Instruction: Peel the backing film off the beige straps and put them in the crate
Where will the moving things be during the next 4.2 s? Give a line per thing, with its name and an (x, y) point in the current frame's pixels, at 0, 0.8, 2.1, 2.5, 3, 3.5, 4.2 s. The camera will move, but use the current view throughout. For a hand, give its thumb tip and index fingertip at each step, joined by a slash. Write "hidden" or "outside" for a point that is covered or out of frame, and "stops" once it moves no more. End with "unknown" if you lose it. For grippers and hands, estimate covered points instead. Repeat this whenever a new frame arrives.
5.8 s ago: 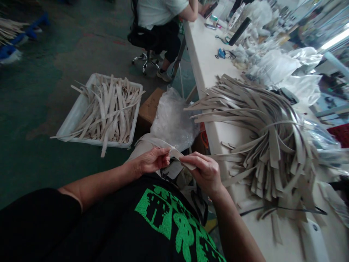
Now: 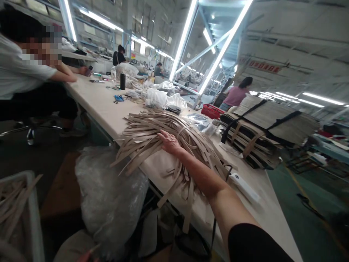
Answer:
bunch of beige straps: hidden (164, 161) hidden hidden (291, 247) (266, 250) (261, 242)
right hand: (164, 146)/(158, 135) (163, 158)/(162, 159) unknown

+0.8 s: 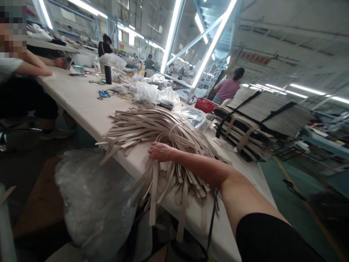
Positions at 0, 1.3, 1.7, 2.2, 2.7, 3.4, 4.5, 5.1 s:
bunch of beige straps: (155, 162) hidden hidden (292, 253) (263, 249) (257, 241) outside outside

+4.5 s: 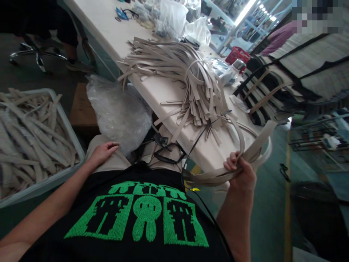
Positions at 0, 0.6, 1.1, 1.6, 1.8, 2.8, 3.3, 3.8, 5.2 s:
bunch of beige straps: (240, 164) (277, 189) (330, 229) (209, 161) (194, 154) (163, 125) (162, 126) (164, 127) hidden
black strap: (166, 151) (156, 145) (235, 220) hidden hidden hidden hidden hidden hidden
left hand: (118, 148)/(119, 147) (149, 130)/(145, 130) (208, 191)/(216, 176) (186, 143)/(189, 145) (176, 141)/(179, 143) (123, 134)/(120, 136) unknown
right hand: (237, 157)/(236, 156) (282, 180)/(266, 173) (331, 217)/(307, 211) (203, 161)/(197, 167) (190, 155)/(190, 166) (157, 127)/(160, 135) stops

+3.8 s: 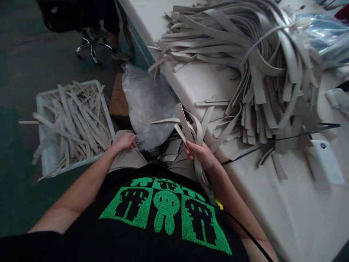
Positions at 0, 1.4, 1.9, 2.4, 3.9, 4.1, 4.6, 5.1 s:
bunch of beige straps: (195, 142) hidden hidden (169, 129) (168, 128) hidden hidden hidden
large clear plastic bag of film: (148, 108) hidden (152, 104) (151, 95) hidden hidden hidden (119, 100)

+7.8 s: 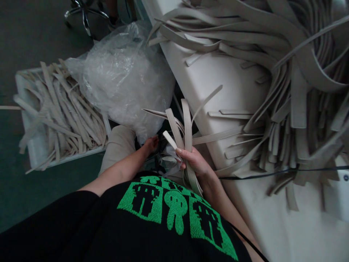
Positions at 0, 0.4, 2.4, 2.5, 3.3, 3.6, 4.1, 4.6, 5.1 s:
bunch of beige straps: (185, 146) (184, 149) (165, 147) (165, 145) (171, 155) (165, 161) (158, 158) (162, 160) (153, 158)
clear plastic film strip: hidden (149, 144) (147, 175) (147, 173) (100, 150) (113, 146) (122, 153) (130, 151) (125, 158)
right hand: (176, 150)/(179, 158) (174, 153)/(177, 159) (143, 142)/(152, 145) (143, 141)/(151, 143) (152, 162)/(155, 166) (147, 172)/(153, 177) (141, 167)/(143, 171) (144, 166)/(149, 172) (143, 170)/(147, 176)

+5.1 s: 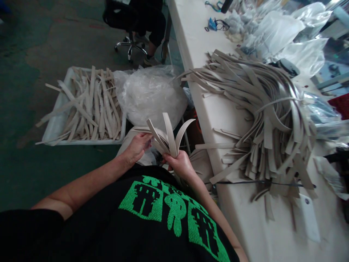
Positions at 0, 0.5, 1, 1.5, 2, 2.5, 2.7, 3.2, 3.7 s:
bunch of beige straps: (172, 148) (172, 146) (176, 143) (177, 147) (180, 148) (175, 143) (181, 148) (179, 143) (182, 141)
clear plastic film strip: (152, 142) (159, 145) (164, 145) (158, 138) (150, 137) (162, 144) (151, 137) (155, 138) (140, 126)
single beige strap: hidden hidden hidden hidden hidden hidden (163, 146) (164, 145) (146, 133)
left hand: (156, 134)/(152, 134) (162, 140)/(159, 143) (165, 142)/(161, 144) (162, 141)/(156, 142) (161, 139)/(154, 140) (164, 143)/(159, 142) (161, 139)/(154, 140) (160, 140)/(154, 140) (142, 123)/(136, 127)
right hand: (163, 155)/(164, 160) (163, 149)/(164, 154) (168, 150)/(171, 156) (167, 152)/(170, 159) (167, 148)/(171, 158) (165, 147)/(168, 153) (167, 150)/(169, 154) (167, 148)/(168, 152) (167, 142)/(169, 146)

